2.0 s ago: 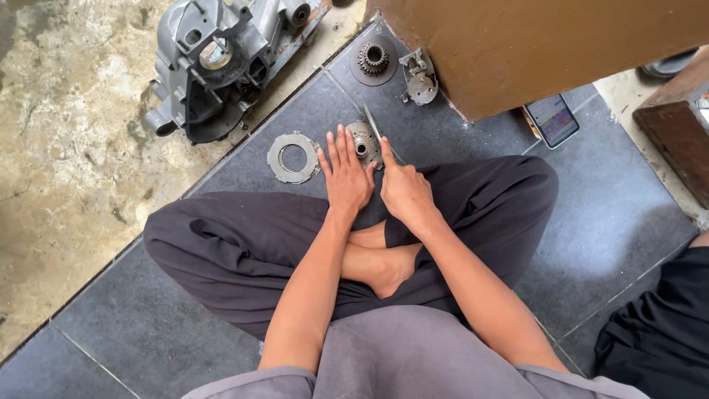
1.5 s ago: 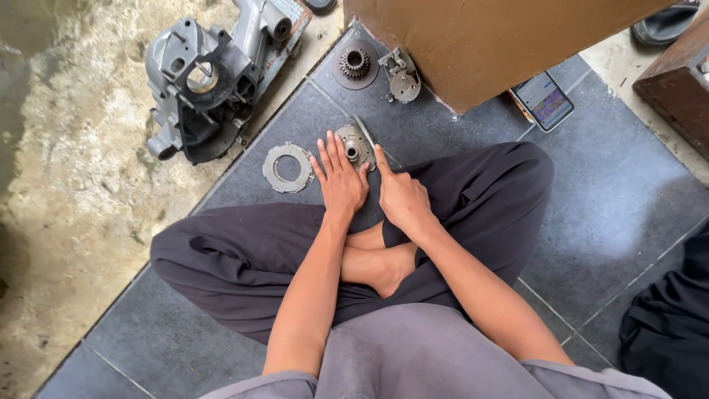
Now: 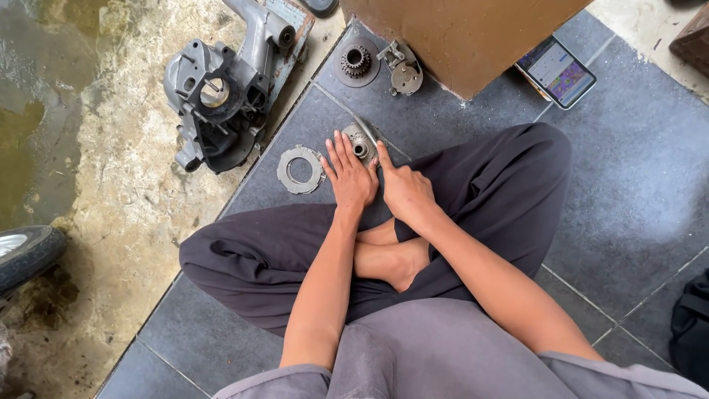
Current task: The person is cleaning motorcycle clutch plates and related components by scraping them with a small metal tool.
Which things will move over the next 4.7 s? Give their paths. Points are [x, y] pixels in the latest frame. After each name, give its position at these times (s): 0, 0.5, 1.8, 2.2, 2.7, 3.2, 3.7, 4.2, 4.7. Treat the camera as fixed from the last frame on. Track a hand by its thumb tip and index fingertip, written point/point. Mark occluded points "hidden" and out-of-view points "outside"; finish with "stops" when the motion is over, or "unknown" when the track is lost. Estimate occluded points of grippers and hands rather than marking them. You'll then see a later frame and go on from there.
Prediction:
wire brush with red handle: [378, 147] [377, 146] [390, 161] [385, 164] [381, 157] [375, 145] [381, 152] [388, 161] [393, 173]
right hand: [394, 181]/[382, 145] [392, 178]/[382, 143] [405, 195]/[398, 160] [401, 197]/[393, 163] [394, 189]/[388, 155] [388, 173]/[382, 140] [395, 184]/[389, 149] [399, 191]/[394, 159] [408, 204]/[399, 170]

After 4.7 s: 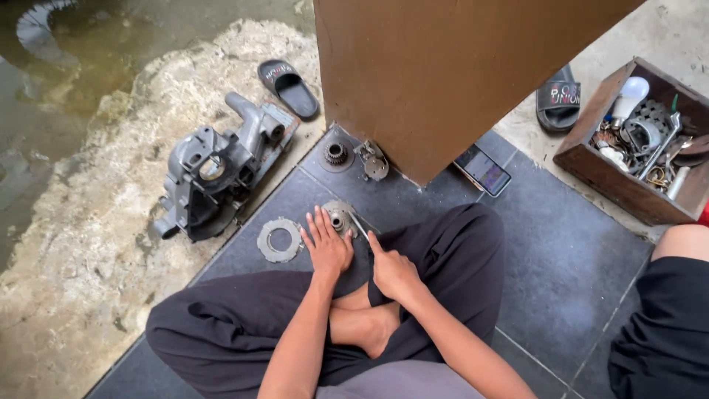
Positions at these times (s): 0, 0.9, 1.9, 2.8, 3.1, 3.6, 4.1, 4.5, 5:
wire brush with red handle: [368, 238] [355, 222] [360, 221] [365, 226] [365, 223] [369, 229] [364, 219] stops
right hand: [382, 265]/[373, 236] [368, 247]/[360, 219] [371, 244]/[365, 217] [376, 244]/[372, 224] [372, 239]/[370, 219] [378, 247]/[378, 232] [372, 234]/[371, 220] [370, 235]/[370, 219] [369, 239]/[370, 224]

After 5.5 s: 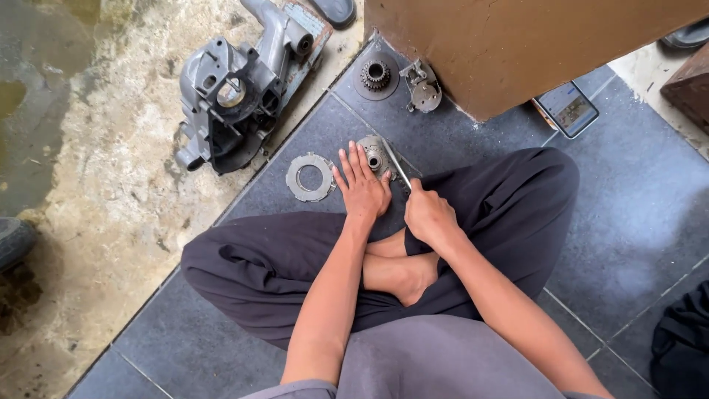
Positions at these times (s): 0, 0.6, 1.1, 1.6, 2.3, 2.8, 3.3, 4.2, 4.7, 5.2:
wire brush with red handle: [405, 178] [394, 162] [394, 173] [398, 183] [394, 177] [406, 185] [440, 199] [438, 196] [409, 199] [393, 170]
round clutch plate with central hub: [374, 160] [373, 158] [373, 160] [373, 159] [370, 157] [373, 160] [375, 162] [370, 168] [379, 183] [379, 169]
left hand: [390, 172]/[358, 148] [389, 173]/[357, 148] [389, 173]/[358, 148] [389, 174]/[356, 148] [383, 171]/[353, 145] [388, 174]/[356, 148] [378, 175]/[370, 146] [389, 192]/[355, 147] [379, 216]/[357, 154] [397, 190]/[363, 145]
right hand: [415, 201]/[416, 186] [403, 183]/[404, 166] [405, 196]/[407, 179] [409, 203]/[411, 189] [403, 197]/[406, 179] [415, 203]/[417, 184] [432, 221]/[434, 196] [429, 217]/[435, 191] [419, 220]/[410, 190] [403, 198]/[396, 167]

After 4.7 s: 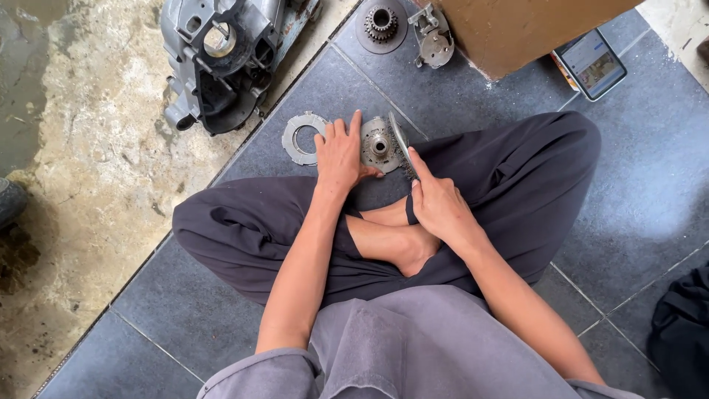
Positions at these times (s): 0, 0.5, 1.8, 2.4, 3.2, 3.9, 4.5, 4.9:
wire brush with red handle: [411, 162] [395, 129] [401, 149] [402, 122] [393, 127] [389, 135] [389, 142] [352, 150]
round clutch plate with central hub: [380, 144] [378, 128] [380, 123] [378, 122] [370, 127] [374, 128] stops
left hand: [379, 179]/[357, 111] [399, 152]/[363, 101] [394, 156]/[359, 99] [394, 154]/[355, 99] [395, 151]/[357, 103] [392, 156]/[360, 104] [384, 158]/[395, 163] [356, 161]/[365, 166]
right hand: [420, 184]/[412, 152] [404, 161]/[398, 126] [408, 187]/[408, 148] [404, 156]/[407, 119] [403, 163]/[400, 124] [384, 171]/[391, 127] [388, 162]/[390, 135] [374, 192]/[362, 144]

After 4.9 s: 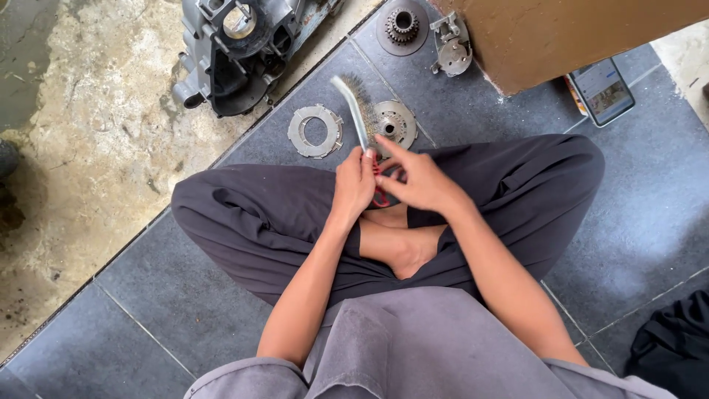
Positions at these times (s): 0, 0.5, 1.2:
wire brush with red handle: [364, 142] [349, 140] [355, 145]
left hand: [368, 153]/[375, 159] [349, 154]/[348, 154] [351, 167]/[345, 166]
right hand: [383, 186]/[376, 136] [384, 132]/[386, 117] [582, 112]/[621, 65]

